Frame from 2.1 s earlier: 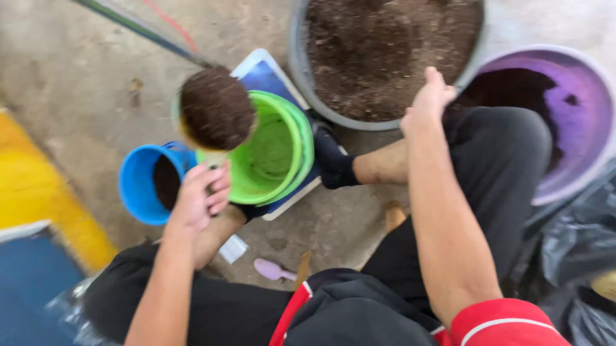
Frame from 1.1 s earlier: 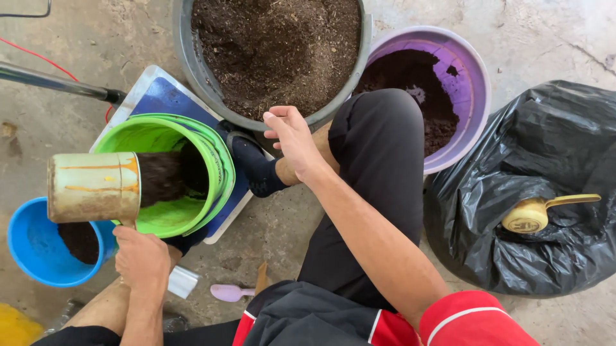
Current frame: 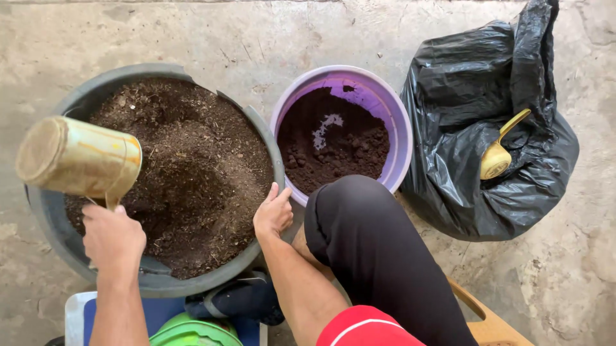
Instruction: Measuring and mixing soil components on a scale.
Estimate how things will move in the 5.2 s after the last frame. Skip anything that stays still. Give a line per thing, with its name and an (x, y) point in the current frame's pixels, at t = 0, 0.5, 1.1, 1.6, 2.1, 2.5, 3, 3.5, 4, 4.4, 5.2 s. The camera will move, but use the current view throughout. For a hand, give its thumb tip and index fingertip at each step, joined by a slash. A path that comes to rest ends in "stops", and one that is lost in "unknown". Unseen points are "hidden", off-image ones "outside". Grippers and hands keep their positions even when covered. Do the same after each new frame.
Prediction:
stained beige dipper scoop: (83, 160) (123, 132) (171, 190) (175, 211) (166, 219) (157, 237) outside outside outside outside (185, 278)
left hand: (122, 206)/(97, 214) (143, 171)/(124, 173) (193, 222)/(192, 224) (205, 234)/(201, 240) (202, 234)/(202, 237) (197, 262)/(198, 264) outside outside outside outside unknown
right hand: (276, 183)/(283, 194) (277, 184)/(286, 194) (278, 181)/(288, 192) (274, 183)/(283, 195) (273, 183)/(282, 194) (270, 182)/(279, 193) (250, 176)/(269, 181) (221, 198)/(255, 194) (211, 222)/(245, 193) (215, 228)/(241, 193) (273, 188)/(270, 189)

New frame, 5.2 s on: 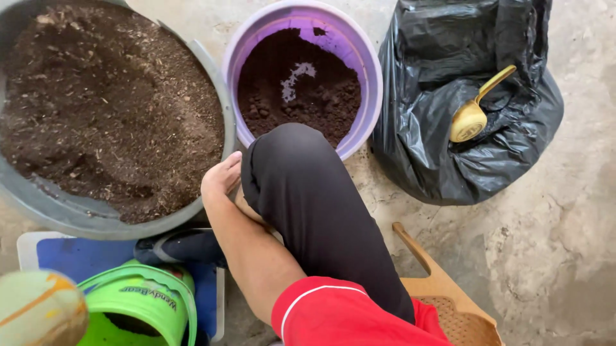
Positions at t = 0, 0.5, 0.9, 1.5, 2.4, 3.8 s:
stained beige dipper scoop: (141, 236) (187, 148) (206, 155) (170, 129) (155, 122) (126, 149)
right hand: (238, 150)/(237, 151) (257, 151)/(245, 156) (267, 156)/(250, 157) (269, 156)/(263, 160) (270, 153)/(266, 163) (264, 160)/(259, 167)

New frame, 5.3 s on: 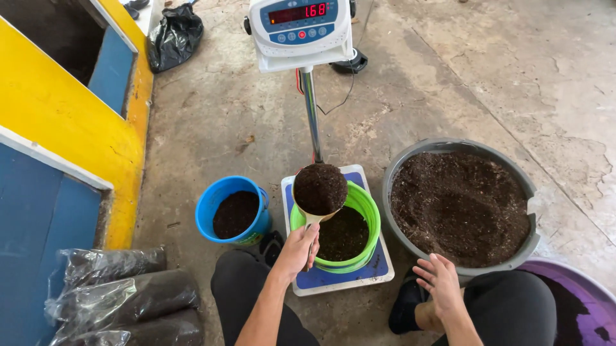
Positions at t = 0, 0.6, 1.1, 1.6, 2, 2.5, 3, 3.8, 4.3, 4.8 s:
stained beige dipper scoop: (320, 193) (304, 205) (294, 207) (293, 208) (301, 205) (300, 204) (302, 203) (308, 205) (299, 205) (305, 200)
left hand: (317, 224)/(316, 242) (304, 243)/(297, 252) (304, 245)/(294, 249) stops
right hand: (436, 256)/(435, 255) (427, 255)/(427, 253) (434, 254)/(430, 250) (418, 249)/(416, 248) (416, 249)/(415, 249) (416, 249)/(414, 249) (415, 248)/(413, 248) stops

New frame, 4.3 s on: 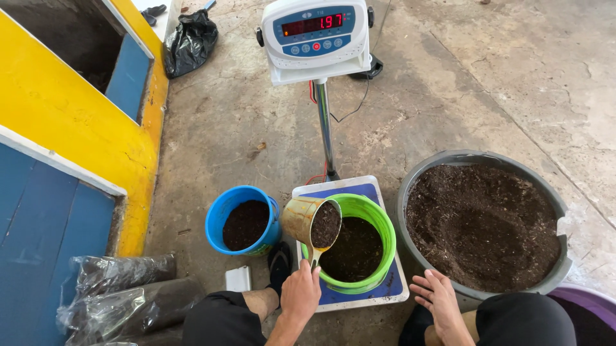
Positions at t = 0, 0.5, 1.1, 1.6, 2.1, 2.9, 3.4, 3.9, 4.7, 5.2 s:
stained beige dipper scoop: (312, 223) (318, 218) (308, 220) (285, 222) (353, 207) (467, 191) (515, 241) (570, 300) (553, 334) (510, 308)
purple plastic basin: (583, 313) (583, 313) (583, 313) (583, 313) (583, 313) (583, 313) (583, 313) outside outside outside
left hand: (319, 268)/(308, 271) (318, 269)/(308, 270) (316, 264)/(308, 266) (303, 262)/(301, 264) (359, 257)/(356, 257) (439, 227)/(438, 217) unknown
right hand: (430, 272)/(428, 271) (429, 271)/(427, 270) (429, 271)/(427, 269) (425, 269)/(424, 269) (424, 270)/(418, 264) (461, 268)/(448, 263) outside outside outside outside

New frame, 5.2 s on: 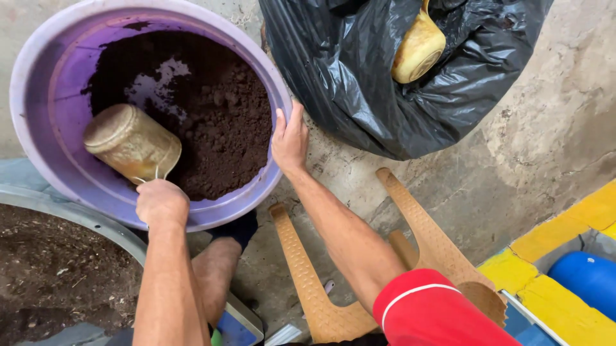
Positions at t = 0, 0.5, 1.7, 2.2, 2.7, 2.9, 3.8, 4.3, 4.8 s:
stained beige dipper scoop: (133, 144) (158, 169) (211, 153) (207, 149) (204, 144) (199, 142) outside outside outside
purple plastic basin: (152, 113) (147, 121) (161, 126) (153, 120) (145, 120) (149, 123) (169, 120) (152, 160) (161, 159)
left hand: (163, 189)/(146, 191) (190, 211)/(191, 224) (256, 170)/(253, 180) (242, 173)/(232, 181) (213, 178)/(218, 193) (205, 180)/(212, 194) outside outside outside
right hand: (280, 110)/(289, 99) (277, 114)/(284, 104) (285, 114)/(297, 102) (279, 109)/(293, 99) (285, 109)/(295, 98) (290, 112)/(300, 99) (269, 109)/(280, 102) (225, 179)/(248, 179) outside

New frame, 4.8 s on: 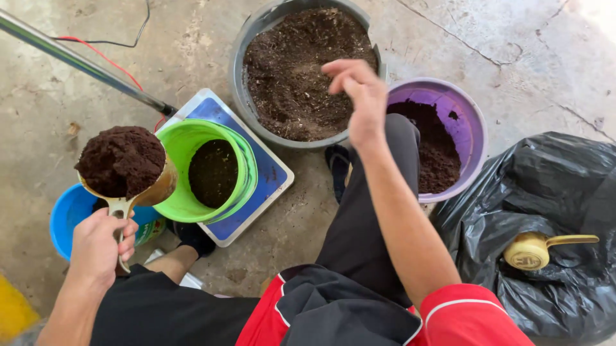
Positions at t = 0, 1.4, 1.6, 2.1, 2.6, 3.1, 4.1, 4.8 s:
stained beige dipper scoop: (127, 171) (140, 181) (144, 181) (140, 180) (140, 176) (134, 177) (139, 182) (117, 186)
left hand: (124, 217)/(132, 215) (177, 222)/(162, 215) (179, 223)/(163, 215) (172, 222)/(158, 217) (175, 220)/(161, 218) (168, 220)/(155, 220) (165, 225)/(153, 219) (153, 220)/(143, 219)
right hand: (354, 79)/(337, 92) (292, 124)/(300, 86) (292, 122)/(298, 87) (278, 122)/(286, 94) (275, 124)/(283, 98) (272, 126)/(278, 101) (269, 127)/(274, 105) (267, 127)/(273, 106)

